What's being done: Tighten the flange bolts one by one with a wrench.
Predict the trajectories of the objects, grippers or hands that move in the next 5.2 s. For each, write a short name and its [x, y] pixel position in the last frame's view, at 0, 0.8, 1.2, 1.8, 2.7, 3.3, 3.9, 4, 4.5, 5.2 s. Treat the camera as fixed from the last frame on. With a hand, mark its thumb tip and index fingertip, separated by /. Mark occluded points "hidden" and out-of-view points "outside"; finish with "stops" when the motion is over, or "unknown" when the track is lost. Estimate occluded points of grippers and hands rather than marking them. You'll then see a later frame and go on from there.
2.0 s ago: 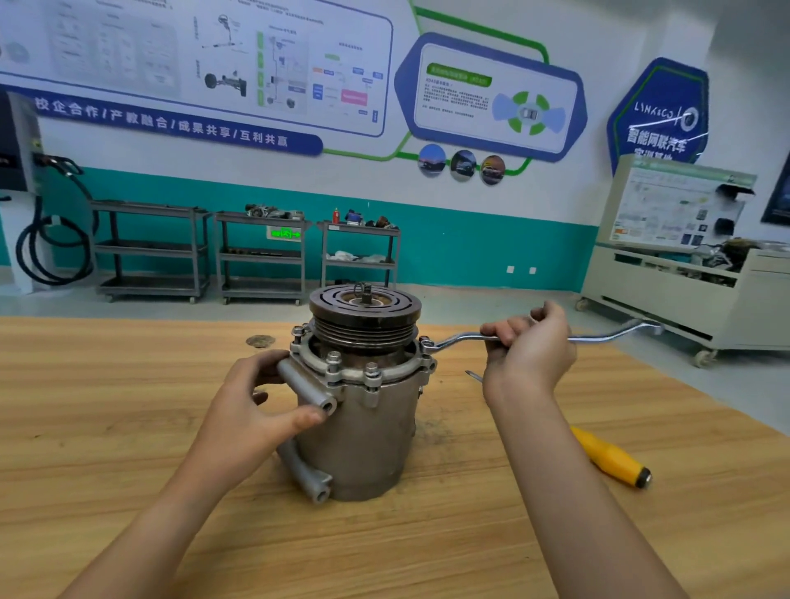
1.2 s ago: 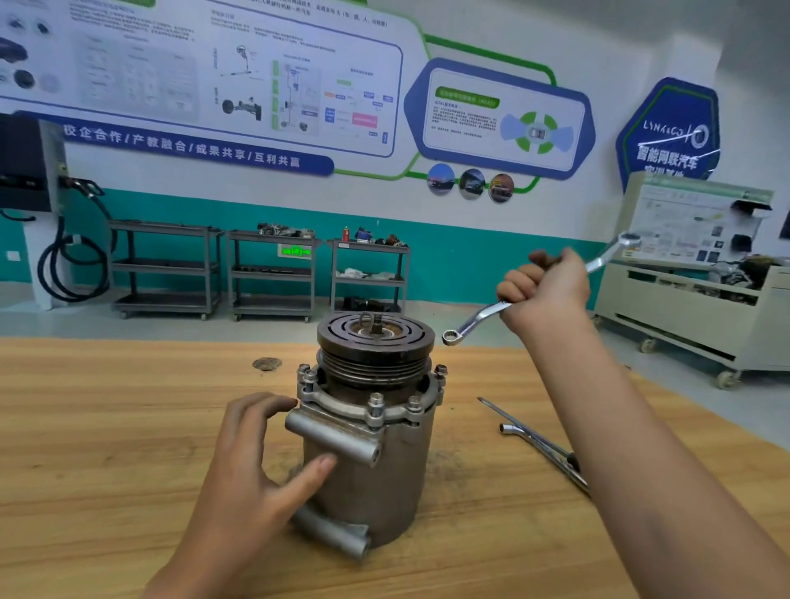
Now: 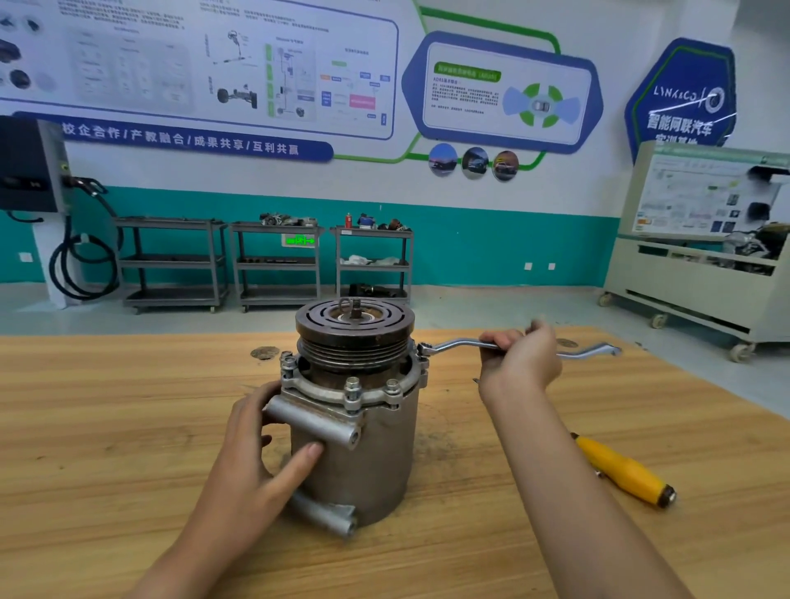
silver offset ring wrench: [521, 350] [531, 276] [483, 309] [517, 344] [391, 433] [566, 307] [501, 304] [493, 302] [473, 300] [491, 319]
left hand: [322, 438]/[291, 383] [311, 441]/[282, 379] [310, 447]/[287, 378] [314, 436]/[288, 376] [298, 439]/[274, 377] [291, 433]/[265, 374] [284, 428]/[261, 372] [284, 431]/[262, 376] [286, 435]/[271, 377] [300, 429]/[270, 372]
right hand: [523, 323]/[519, 321] [559, 193]/[508, 233] [501, 279]/[485, 284] [527, 328]/[528, 328] [361, 376]/[363, 317] [599, 249]/[547, 269] [517, 268]/[507, 277] [506, 266]/[498, 274] [482, 262]/[478, 274] [501, 290]/[500, 299]

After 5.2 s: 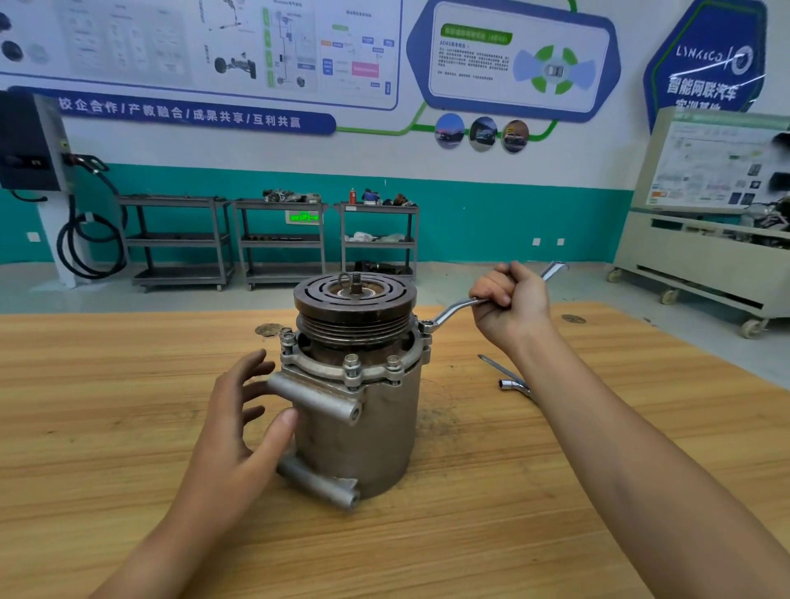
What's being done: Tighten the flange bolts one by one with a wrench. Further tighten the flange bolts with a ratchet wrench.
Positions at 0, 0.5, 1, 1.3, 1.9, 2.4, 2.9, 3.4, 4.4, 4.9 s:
silver offset ring wrench: [496, 294] [542, 369] [346, 478] [498, 344] [527, 283] [542, 349] [535, 414] [511, 416] [515, 430] [515, 430]
left hand: [300, 405]/[269, 348] [311, 430]/[290, 347] [320, 433]/[290, 346] [309, 431]/[289, 346] [306, 428]/[287, 347] [309, 431]/[287, 347] [313, 433]/[288, 341] [308, 428]/[284, 344] [290, 417]/[284, 356] [299, 405]/[284, 357]
right hand: [506, 264]/[506, 272] [542, 312]/[528, 336] [332, 395]/[335, 432] [558, 243]/[474, 314] [557, 254]/[539, 261] [568, 318]/[553, 317] [571, 355]/[537, 322] [481, 350]/[472, 372] [537, 389]/[535, 385] [554, 386]/[544, 382]

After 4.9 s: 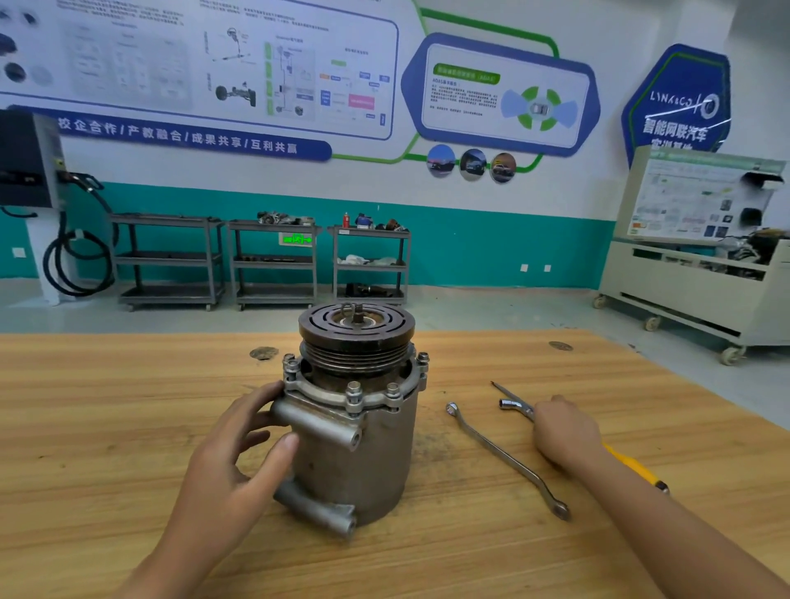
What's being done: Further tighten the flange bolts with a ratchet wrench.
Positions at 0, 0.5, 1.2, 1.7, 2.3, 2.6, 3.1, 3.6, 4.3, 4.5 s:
L-shaped chrome socket wrench: [522, 409] [519, 347] [438, 278] [427, 277] [424, 282] [426, 284] [434, 282] [430, 287] [430, 294] [422, 291]
left hand: [300, 432]/[288, 384] [292, 429]/[276, 376] [363, 234]/[365, 193] [423, 259]/[444, 249] [423, 200]/[432, 208] [438, 193]/[447, 206] [485, 230]/[450, 240] [475, 226]/[441, 241] [451, 189]/[457, 221] [458, 199]/[454, 222]
right hand: [544, 414]/[534, 409] [513, 338]/[511, 327] [433, 271]/[440, 257] [423, 272]/[412, 259] [415, 280]/[410, 271] [406, 296]/[418, 284] [422, 281]/[424, 283] [421, 279]/[417, 291] [422, 282]/[415, 290] [419, 299]/[409, 295]

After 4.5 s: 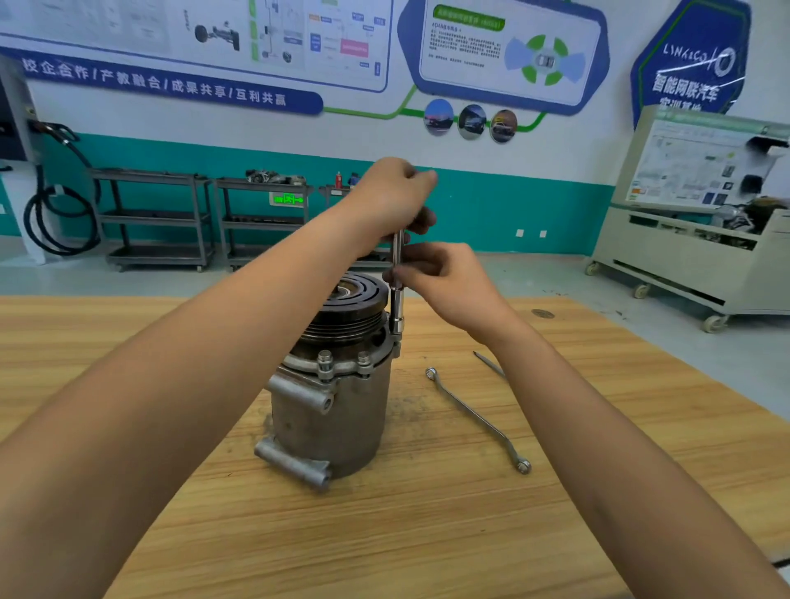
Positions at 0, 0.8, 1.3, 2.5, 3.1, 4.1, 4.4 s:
L-shaped chrome socket wrench: [397, 262] [405, 274] [409, 268] [399, 293] [415, 261] [412, 262] [410, 268]
left hand: [435, 168]/[431, 192] [486, 169]/[457, 204] [443, 143]/[440, 186] [360, 168]/[396, 192] [445, 178]/[450, 204] [478, 170]/[476, 219] [462, 185]/[457, 203]
right hand: [394, 270]/[385, 266] [387, 250]/[413, 268] [411, 246]/[405, 254] [323, 383]/[364, 327] [323, 387]/[367, 345] [325, 386]/[373, 332] [333, 389]/[367, 338]

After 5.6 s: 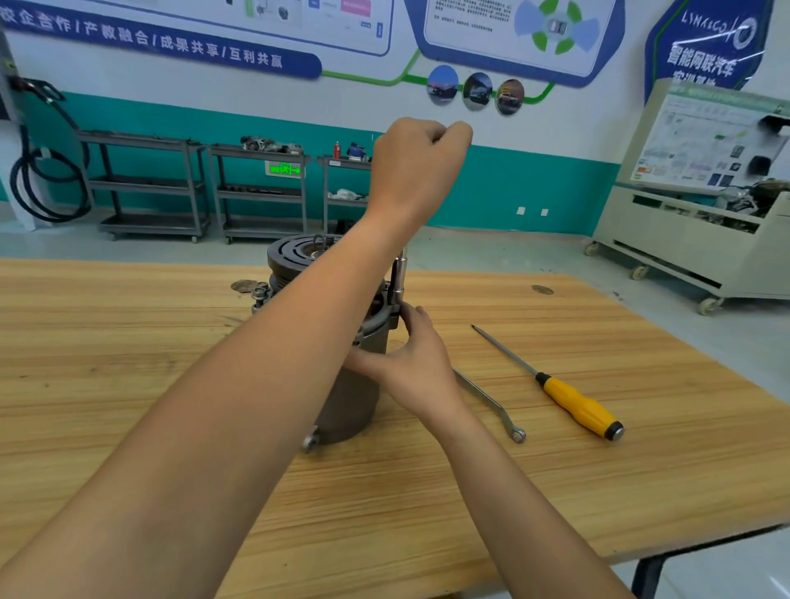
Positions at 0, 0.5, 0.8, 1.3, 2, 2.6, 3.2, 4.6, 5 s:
L-shaped chrome socket wrench: [401, 257] [407, 259] [421, 212] [408, 227] [399, 211] [408, 227] [404, 234] [405, 278] [405, 226]
left hand: [456, 136]/[433, 161] [452, 126]/[452, 168] [432, 130]/[437, 166] [426, 143]/[415, 162] [385, 120]/[422, 161] [400, 129]/[415, 159] [401, 137]/[412, 144] [462, 130]/[448, 166] [458, 150]/[430, 167]
right hand: [324, 352]/[374, 293] [331, 348]/[384, 295] [357, 339]/[376, 318] [324, 355]/[387, 288] [351, 333]/[375, 312] [324, 348]/[371, 300] [326, 349]/[386, 291] [320, 348]/[377, 293] [319, 350]/[378, 294]

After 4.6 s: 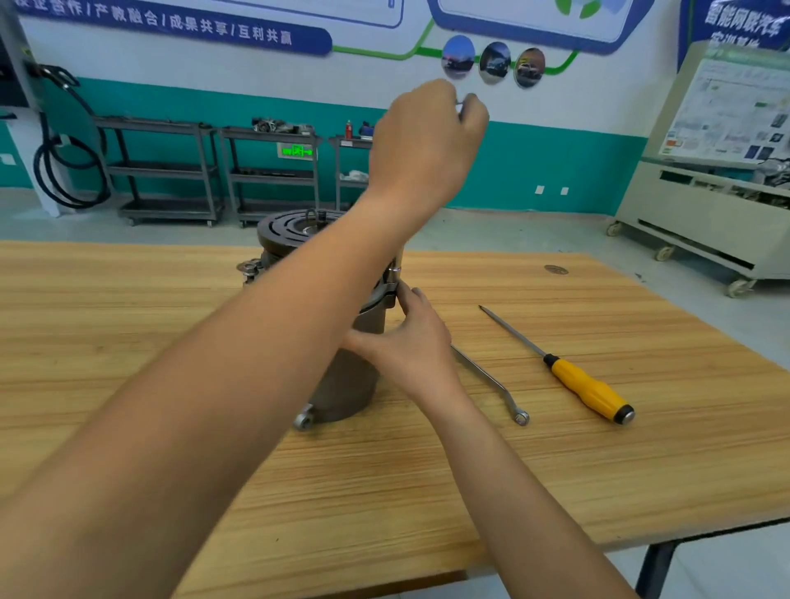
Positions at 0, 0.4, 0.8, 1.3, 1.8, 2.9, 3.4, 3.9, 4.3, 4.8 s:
L-shaped chrome socket wrench: [400, 253] [396, 197] [422, 195] [409, 198] [389, 191] [399, 232] [401, 206] [410, 211] [410, 209] [398, 261]
left hand: [459, 90]/[443, 130] [452, 111]/[420, 129] [462, 97]/[447, 133] [469, 133]/[426, 129] [384, 103]/[415, 128] [367, 87]/[417, 125] [386, 98]/[416, 124] [415, 94]/[427, 122] [455, 74]/[438, 122] [445, 94]/[457, 129]
right hand: [311, 325]/[374, 271] [310, 327]/[375, 271] [317, 320]/[370, 271] [313, 325]/[361, 276] [345, 319]/[370, 306] [319, 315]/[375, 273] [311, 319]/[378, 275] [309, 320]/[375, 271] [312, 323]/[366, 281] [311, 325]/[365, 280]

